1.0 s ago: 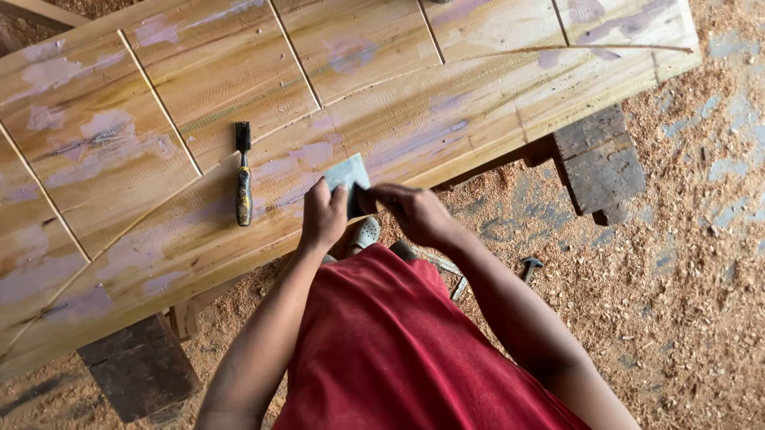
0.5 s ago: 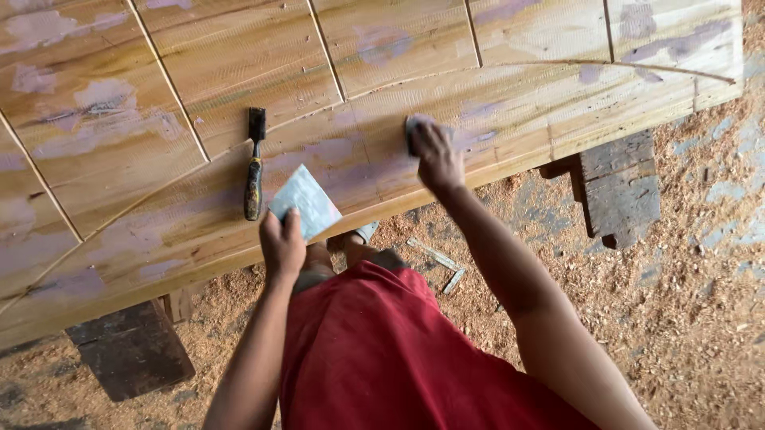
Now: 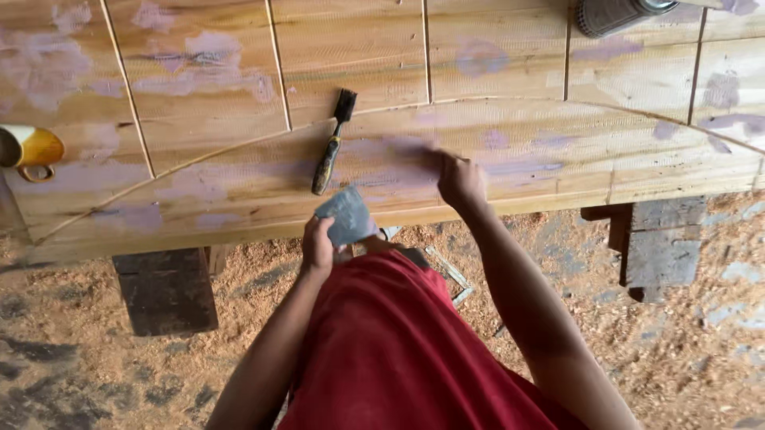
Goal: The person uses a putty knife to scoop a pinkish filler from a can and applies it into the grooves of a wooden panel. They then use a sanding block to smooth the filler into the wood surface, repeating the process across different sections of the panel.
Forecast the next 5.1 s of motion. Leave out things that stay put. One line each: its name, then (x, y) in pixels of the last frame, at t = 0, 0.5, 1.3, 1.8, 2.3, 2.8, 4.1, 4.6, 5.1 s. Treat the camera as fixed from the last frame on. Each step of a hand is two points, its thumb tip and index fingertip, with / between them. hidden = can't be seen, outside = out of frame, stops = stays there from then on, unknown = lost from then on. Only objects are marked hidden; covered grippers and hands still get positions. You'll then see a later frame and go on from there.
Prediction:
light metal scraper blade: (347, 216) (356, 184) (341, 158) (359, 159) (331, 231) (246, 357) outside outside outside
dark scraper blade: (435, 159) (412, 190) hidden hidden hidden hidden hidden hidden hidden
chisel with black and yellow handle: (333, 141) (333, 141) (346, 116) (341, 122) (309, 206) (216, 348) outside outside hidden
metal can of filler: (619, 13) (619, 13) (619, 13) outside (440, 87) (219, 266) outside outside outside
wooden mixing stick: (705, 4) (705, 4) (705, 4) outside (416, 159) (185, 367) outside outside outside
left hand: (330, 217)/(338, 216) (358, 204)/(360, 185) (334, 173)/(318, 171) (354, 175)/(342, 167) (337, 238)/(331, 229) (257, 357)/(251, 348) outside outside outside
right hand: (445, 169)/(438, 158) (430, 194)/(412, 187) (553, 96)/(579, 92) outside (466, 83)/(454, 48) (233, 282)/(204, 244) outside outside outside

